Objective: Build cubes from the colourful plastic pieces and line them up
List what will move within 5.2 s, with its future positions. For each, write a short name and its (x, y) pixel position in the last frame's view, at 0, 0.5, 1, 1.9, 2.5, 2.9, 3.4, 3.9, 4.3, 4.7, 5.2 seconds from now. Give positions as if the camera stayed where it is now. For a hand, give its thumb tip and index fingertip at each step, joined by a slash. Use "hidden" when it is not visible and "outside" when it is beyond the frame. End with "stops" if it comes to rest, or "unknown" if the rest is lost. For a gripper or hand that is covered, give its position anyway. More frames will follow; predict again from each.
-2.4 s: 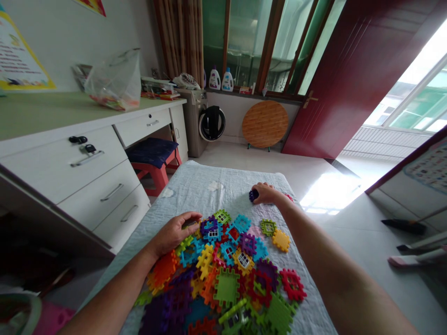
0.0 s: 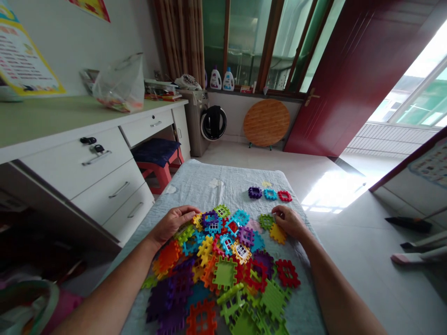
solid yellow plastic piece: (278, 233) (278, 233) (278, 233) (278, 233) (278, 233) (277, 232) (274, 222) (239, 188) stops
yellow plastic frame piece: (198, 221) (199, 223) (206, 212) (241, 253) (276, 230) (276, 230) (274, 221) (238, 187) stops
right hand: (277, 218)/(273, 215) (280, 218)/(273, 213) (280, 217)/(274, 213) (235, 276)/(234, 252) (275, 239)/(279, 228) (274, 241)/(277, 227) (272, 229)/(273, 219) (237, 197)/(238, 186) stops

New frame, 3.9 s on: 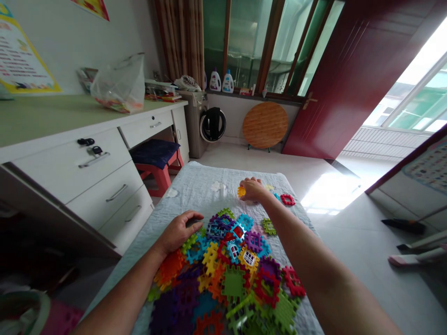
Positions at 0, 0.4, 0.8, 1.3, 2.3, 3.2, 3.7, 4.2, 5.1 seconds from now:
green plastic window piece: (226, 214) (226, 214) (226, 214) (226, 214) (226, 214) (224, 216) (256, 208) (259, 223) (259, 223)
left hand: (203, 224)/(204, 220) (203, 224)/(204, 220) (203, 224)/(204, 220) (202, 224)/(204, 220) (202, 224)/(204, 220) (207, 233)/(211, 234) (207, 233)/(211, 231) stops
right hand: (241, 201)/(241, 190) (243, 204)/(241, 194) (243, 202)/(241, 193) (243, 202)/(240, 192) (240, 200)/(237, 187) (237, 223)/(229, 223) (259, 211)/(254, 207) (275, 233)/(271, 220) (284, 223)/(288, 223)

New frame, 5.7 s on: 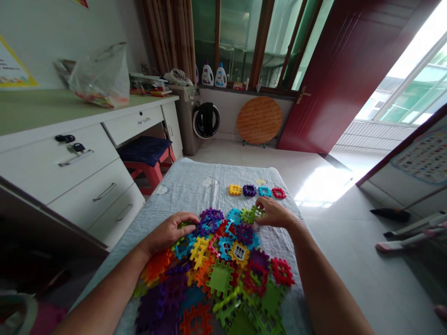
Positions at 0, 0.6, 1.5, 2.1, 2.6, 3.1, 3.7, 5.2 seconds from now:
green plastic window piece: (247, 216) (246, 215) (232, 188) (218, 190) stops
green plastic lattice piece: (257, 211) (246, 213) (233, 187) (218, 190) stops
left hand: (195, 228)/(199, 225) (196, 228)/(199, 224) (195, 227)/(199, 223) (194, 227)/(199, 223) (194, 227)/(198, 222) (194, 227)/(199, 223) (192, 223)/(198, 221) (190, 219)/(195, 217)
right hand: (259, 220)/(258, 210) (247, 224)/(246, 211) (231, 196)/(232, 184) (218, 199)/(219, 188) (218, 188)/(222, 180) (220, 195)/(219, 185) (224, 199)/(222, 186) (243, 209)/(237, 207)

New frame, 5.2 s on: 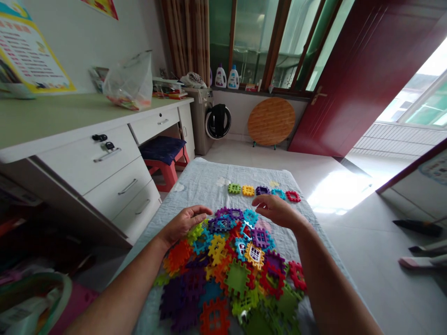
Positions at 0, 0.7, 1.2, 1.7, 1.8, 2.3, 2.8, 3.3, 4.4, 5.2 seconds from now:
light blue plastic window piece: (250, 217) (255, 215) (264, 213) stops
purple plastic window piece: (261, 237) (261, 237) (261, 237) (261, 236) (263, 232) (270, 219) (277, 217) (278, 218) hidden hidden
solid purple plastic piece: (275, 262) (275, 262) (275, 262) (275, 262) (275, 262) (275, 262) (275, 262) (275, 262) (263, 225) (263, 224)
right hand: (259, 210)/(252, 208) (261, 223)/(255, 211) (268, 222)/(261, 207) (263, 248)/(256, 232) (265, 242)/(256, 226) (270, 227)/(265, 215) (278, 222)/(278, 213) (277, 251)/(275, 253) (263, 234)/(269, 225) (265, 233)/(266, 219)

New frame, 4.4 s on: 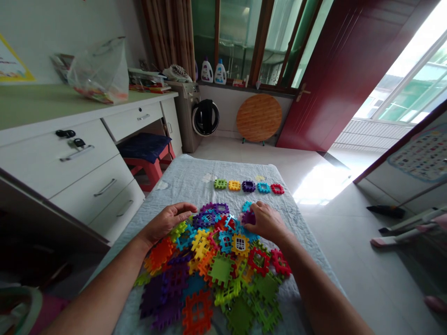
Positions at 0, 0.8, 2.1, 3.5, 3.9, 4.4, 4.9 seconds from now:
purple plastic window piece: hidden hidden (262, 210) (203, 181) (205, 184) stops
solid purple plastic piece: (248, 218) (248, 216) (262, 208) (203, 180) (205, 182) stops
left hand: (193, 214)/(197, 212) (193, 214)/(197, 212) (193, 214)/(197, 211) (182, 202)/(185, 199) stops
right hand: (247, 225)/(253, 217) (249, 224)/(250, 212) (257, 214)/(261, 206) (200, 189)/(202, 179) (208, 174)/(211, 170) (202, 189)/(204, 182) (219, 169)/(220, 161)

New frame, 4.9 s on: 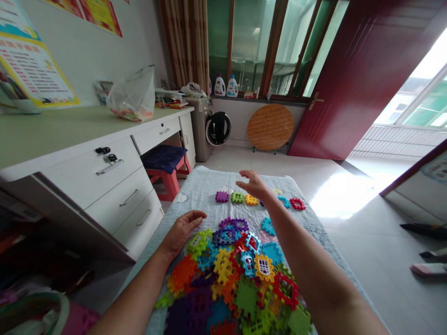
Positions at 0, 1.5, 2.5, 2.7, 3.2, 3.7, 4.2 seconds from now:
light blue plastic window piece: (268, 226) (268, 226) (272, 225) (272, 225) (272, 226) (272, 225) (283, 197)
light blue plastic frame piece: hidden (258, 244) (275, 227) (275, 226) (275, 226) (273, 225) (283, 197)
right hand: (237, 183)/(238, 174) (255, 253)/(253, 235) (273, 233)/(273, 218) (272, 233)/(272, 219) (270, 233)/(270, 218) (271, 234)/(271, 221) (285, 204)/(281, 193)

